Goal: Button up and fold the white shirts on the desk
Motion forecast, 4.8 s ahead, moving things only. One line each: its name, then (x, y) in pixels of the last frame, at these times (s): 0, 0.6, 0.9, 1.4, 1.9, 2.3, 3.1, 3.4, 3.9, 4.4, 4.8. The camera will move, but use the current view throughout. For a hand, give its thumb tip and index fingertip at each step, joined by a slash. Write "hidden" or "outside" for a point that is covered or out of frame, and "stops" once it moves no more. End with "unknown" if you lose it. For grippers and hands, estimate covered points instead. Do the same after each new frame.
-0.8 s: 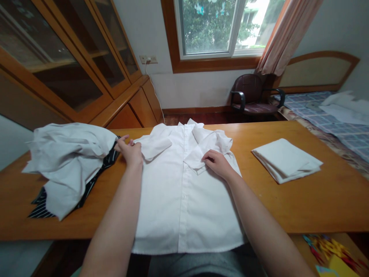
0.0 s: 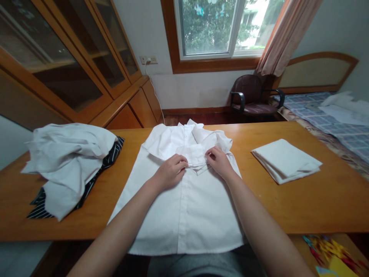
left hand: (184, 169)/(189, 170) (184, 158)/(184, 159) (177, 153)/(177, 154) (185, 166)/(185, 169) (187, 166)/(187, 167) (181, 157)/(182, 159) (185, 167)/(186, 165) (185, 165)/(194, 161) (189, 169)/(195, 163) (192, 168)/(195, 165) (193, 167)/(194, 166)
right hand: (209, 157)/(206, 157) (208, 163)/(203, 154) (200, 169)/(197, 163) (203, 165)/(199, 165) (203, 165)/(200, 160) (198, 165)/(198, 155) (204, 160)/(202, 157) (207, 157)/(204, 154) (199, 164)/(197, 163) (203, 159)/(200, 156) (204, 159)/(200, 157)

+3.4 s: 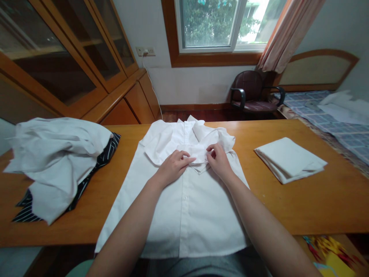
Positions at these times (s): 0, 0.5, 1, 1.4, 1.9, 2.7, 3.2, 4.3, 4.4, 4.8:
left hand: (186, 164)/(196, 160) (191, 169)/(197, 162) (193, 167)/(197, 164) (195, 166)/(196, 165) (193, 163)/(195, 162) (173, 147)/(172, 146) unknown
right hand: (209, 155)/(206, 152) (201, 163)/(199, 162) (205, 158)/(202, 155) (206, 157)/(202, 155) (207, 154)/(204, 153) (212, 157)/(207, 156) (207, 163)/(201, 163) (193, 169)/(186, 163) (193, 168)/(186, 163) (196, 171)/(189, 170)

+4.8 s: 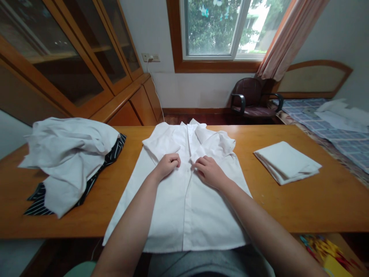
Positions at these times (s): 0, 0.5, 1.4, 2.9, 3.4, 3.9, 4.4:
white button-up shirt: (187, 183) (187, 182) (186, 171) (186, 171) (186, 171) (187, 171) (190, 173)
left hand: (176, 164)/(178, 168) (180, 167)/(186, 166) (180, 181)/(182, 178) (183, 182)/(185, 184) (185, 182)/(186, 184) (183, 182)/(188, 181) (182, 183)/(184, 181)
right hand: (199, 171)/(193, 170) (207, 191)/(199, 180) (191, 183)/(189, 180) (189, 182)/(190, 184) (190, 182)/(189, 183) (196, 181)/(191, 181) (228, 171)/(228, 169)

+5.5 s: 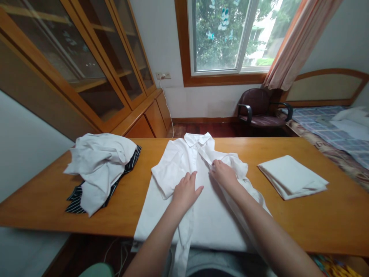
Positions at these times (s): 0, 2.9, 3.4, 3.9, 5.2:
white button-up shirt: (199, 192) (99, 154) (62, 136) (82, 152) (84, 152)
white garment with ties: (292, 176) (292, 176) (292, 176) (293, 174) (212, 172)
left hand: (199, 187)/(195, 174) (123, 151)/(123, 150) (86, 134)/(81, 130) (111, 148)/(102, 141) (211, 187)/(214, 176)
right hand: (213, 171)/(214, 166) (235, 183)/(233, 185) (268, 182)/(265, 181) (270, 179)/(276, 171) (233, 184)/(229, 183)

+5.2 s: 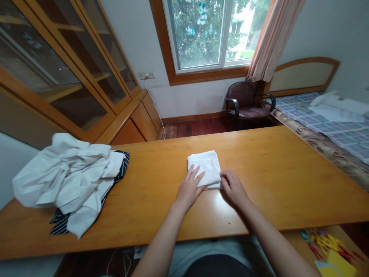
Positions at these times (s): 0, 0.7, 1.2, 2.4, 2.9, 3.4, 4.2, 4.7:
white garment with ties: (204, 169) (191, 168) (190, 167) (201, 170) (199, 179) (200, 183) (200, 183) (198, 175)
left hand: (204, 185)/(206, 173) (174, 173)/(176, 168) (201, 170)/(193, 157) (156, 183)/(161, 179) (145, 190)/(147, 187) (150, 175)/(150, 171) (154, 187)/(160, 182) (152, 162)/(146, 156)
right hand: (224, 179)/(220, 178) (214, 186)/(212, 178) (214, 187)/(216, 173) (245, 180)/(238, 176) (252, 179)/(249, 177) (239, 165)/(242, 156) (236, 164)/(230, 162) (232, 154)/(233, 145)

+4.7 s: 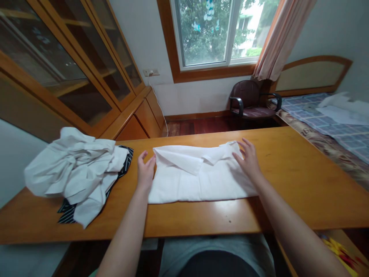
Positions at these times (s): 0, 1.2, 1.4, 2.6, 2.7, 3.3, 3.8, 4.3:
white garment with ties: (201, 173) (194, 176) (196, 179) (213, 184) (213, 184) (207, 192) (205, 211) (205, 211)
left hand: (154, 158)/(149, 153) (179, 181)/(181, 183) (190, 189)/(191, 192) (196, 190)/(199, 192) (193, 188)/(196, 188) (186, 201)/(185, 206) (179, 212)/(183, 197) (161, 212)/(174, 200)
right hand: (234, 153)/(236, 145) (225, 172)/(224, 174) (219, 176)/(221, 171) (220, 164)/(215, 160) (217, 166)/(215, 161) (211, 176)/(206, 168) (214, 205)/(206, 192) (241, 199)/(230, 188)

